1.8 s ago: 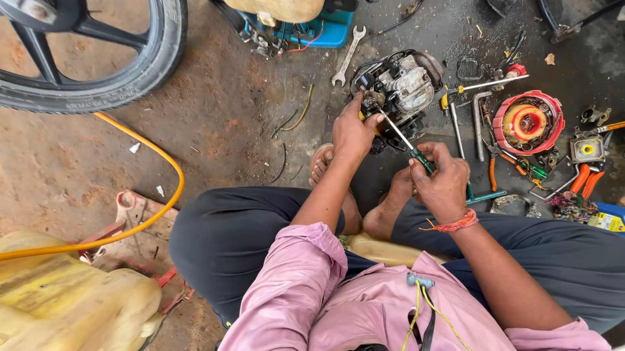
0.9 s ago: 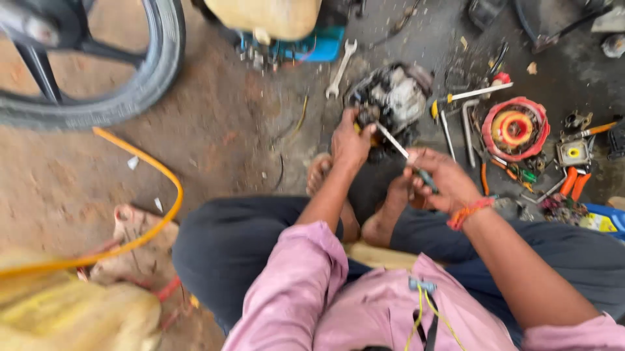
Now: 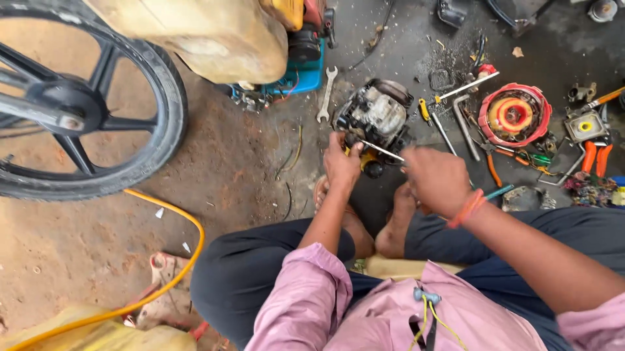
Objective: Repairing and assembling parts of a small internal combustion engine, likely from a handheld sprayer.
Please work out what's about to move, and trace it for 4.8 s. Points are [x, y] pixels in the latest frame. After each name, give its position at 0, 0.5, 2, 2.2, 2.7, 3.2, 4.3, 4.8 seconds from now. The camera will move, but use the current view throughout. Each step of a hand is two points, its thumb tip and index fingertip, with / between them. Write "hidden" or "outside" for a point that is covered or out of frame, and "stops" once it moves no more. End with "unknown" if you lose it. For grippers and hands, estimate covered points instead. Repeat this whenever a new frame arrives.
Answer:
green-handled screwdriver: [395, 157] [394, 162] [405, 93] stops
small engine with yellow base: [376, 119] [373, 114] [352, 135] stops
left hand: [359, 143]/[342, 135] [359, 142]/[344, 135] [194, 271]/[211, 232] [236, 276]/[251, 262] unknown
right hand: [404, 172]/[409, 155] [403, 166]/[406, 161] [390, 235]/[399, 218] [398, 248]/[422, 246] [408, 238]/[429, 237] [392, 227]/[406, 214] outside unknown

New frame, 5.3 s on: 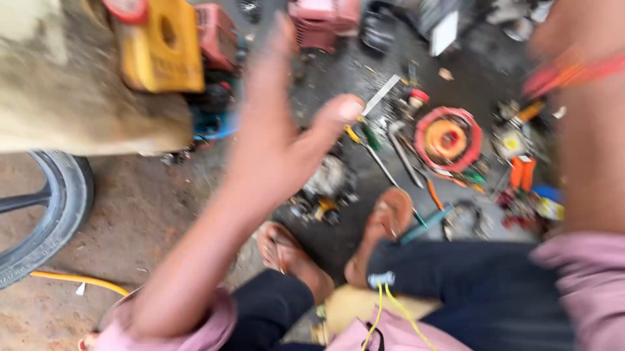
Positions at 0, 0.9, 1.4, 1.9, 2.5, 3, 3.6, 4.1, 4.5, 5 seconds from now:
grey metal pump with clutch housing: hidden [369, 263] outside outside outside [451, 334] [447, 276] [451, 223] [484, 308] [471, 315]
multicoloured cotton waste rag: [520, 207] [554, 234] [603, 273] [532, 321] [461, 265] [490, 330] [488, 289] [467, 312] [451, 329] outside
left hand: [349, 103]/[281, 28] [320, 296]/[323, 259] [395, 295]/[372, 258] [436, 329]/[409, 291] outside/[465, 308] [430, 260]/[422, 237] [431, 230]/[416, 207] [415, 184]/[393, 159] [419, 263]/[400, 227] [404, 260]/[403, 228]

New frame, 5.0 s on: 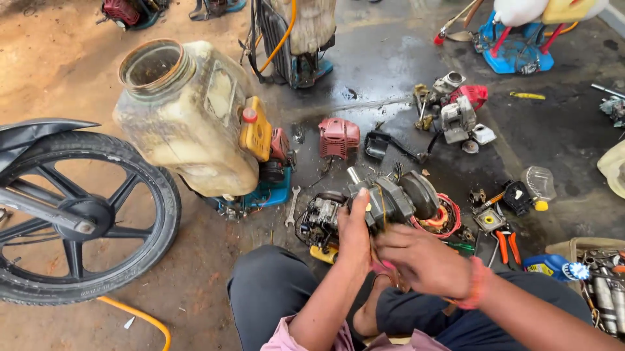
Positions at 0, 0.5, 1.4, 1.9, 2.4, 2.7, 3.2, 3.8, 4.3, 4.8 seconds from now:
grey metal pump with clutch housing: [393, 199] [404, 187] [387, 208] [383, 204] [385, 202] [382, 201] [387, 189] [363, 201] [384, 206] [387, 221]
multicoloured cotton waste rag: [384, 261] [404, 224] [415, 202] [471, 201] [417, 191] [417, 180] [376, 194] [408, 180] [398, 203] [375, 188]
left hand: [360, 188]/[364, 188] [379, 197]/[363, 183] [399, 203]/[367, 191] [359, 188]/[351, 178] [387, 200]/[360, 185] [392, 203]/[362, 192] [354, 184]/[354, 184] [347, 191]/[341, 191] [386, 212]/[363, 192] [407, 236]/[378, 190]
right hand: [399, 270]/[381, 259] [394, 222]/[404, 201] [431, 228]/[424, 198] [466, 213]/[476, 197] [416, 208]/[414, 197] [422, 181]/[423, 174] [384, 246]/[373, 208] [398, 228]/[394, 198] [402, 213]/[401, 180] [415, 216]/[391, 191]

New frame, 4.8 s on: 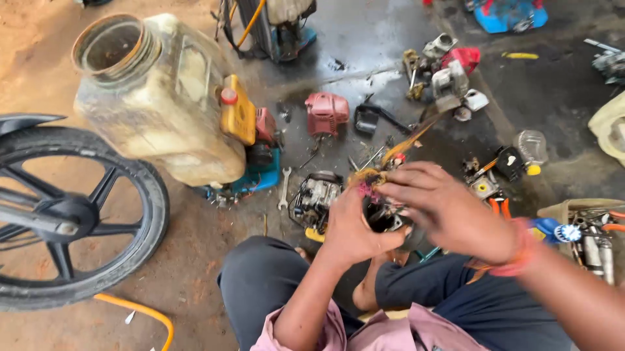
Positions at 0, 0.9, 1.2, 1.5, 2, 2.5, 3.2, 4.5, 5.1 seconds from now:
grey metal pump with clutch housing: [384, 214] [410, 242] [399, 236] [384, 220] [374, 202] [367, 186] [354, 186] [388, 198] [245, 233]
multicoloured cotton waste rag: [369, 181] [412, 204] [434, 200] [430, 197] [412, 230] [407, 190] [515, 181] hidden [454, 205]
left hand: [406, 229]/[373, 182] [377, 237]/[390, 187] [359, 220]/[387, 184] [348, 205]/[352, 178] [334, 189]/[356, 176] [329, 186]/[346, 171] [317, 179]/[332, 167] [357, 181]/[378, 186] [219, 229]/[255, 217]
right hand: [413, 208]/[386, 185] [433, 243]/[396, 198] [425, 228]/[426, 196] [429, 210]/[424, 193] [420, 256]/[428, 223] [441, 231]/[434, 174] [523, 208]/[525, 182] [383, 214]/[388, 169] [234, 260]/[206, 220]

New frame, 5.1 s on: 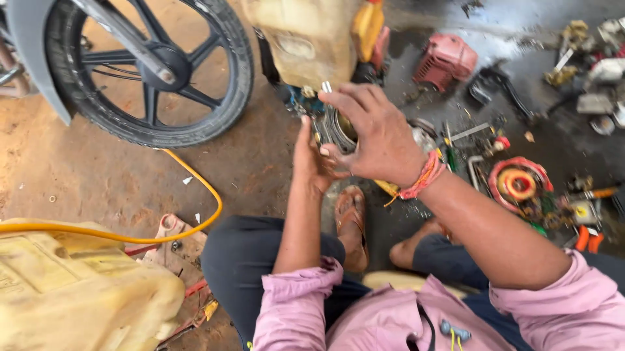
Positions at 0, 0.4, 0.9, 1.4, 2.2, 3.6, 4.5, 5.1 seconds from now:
small engine with yellow base: [418, 156] [418, 156] [394, 156] [409, 165] [424, 178] [422, 193] [433, 212] [431, 218]
grey metal pump with clutch housing: [335, 132] [335, 135] [337, 134] [366, 140] [401, 139] [421, 157] [436, 158] [454, 156]
left hand: [303, 118]/[337, 124] [314, 112]/[329, 112] [328, 111]/[314, 117] [362, 113]/[339, 115] [410, 130]/[375, 99] [421, 163]/[405, 117] [444, 158]/[429, 127] [463, 162]/[454, 130]
right hand: [328, 151]/[324, 94] [333, 170]/[328, 98] [392, 151]/[402, 128] [424, 169]/[427, 141] [439, 189]/[451, 161] [459, 173]/[462, 169] [470, 192]/[466, 189] [479, 202]/[459, 198]

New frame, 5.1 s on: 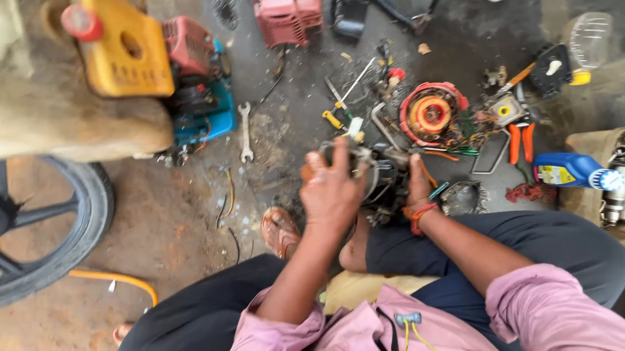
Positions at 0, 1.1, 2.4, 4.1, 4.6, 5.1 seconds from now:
small engine with yellow base: [386, 185] [380, 156] [359, 178] [357, 140] [364, 155] [374, 174]
grey metal pump with clutch housing: [352, 166] [330, 150] [319, 155] hidden hidden hidden
left hand: [365, 167]/[337, 136] [327, 149]/[297, 115] [321, 140]/[290, 112] unknown
right hand: [419, 156]/[401, 156] [416, 102]/[416, 98] [342, 152]/[342, 143] [357, 111]/[362, 114] unknown

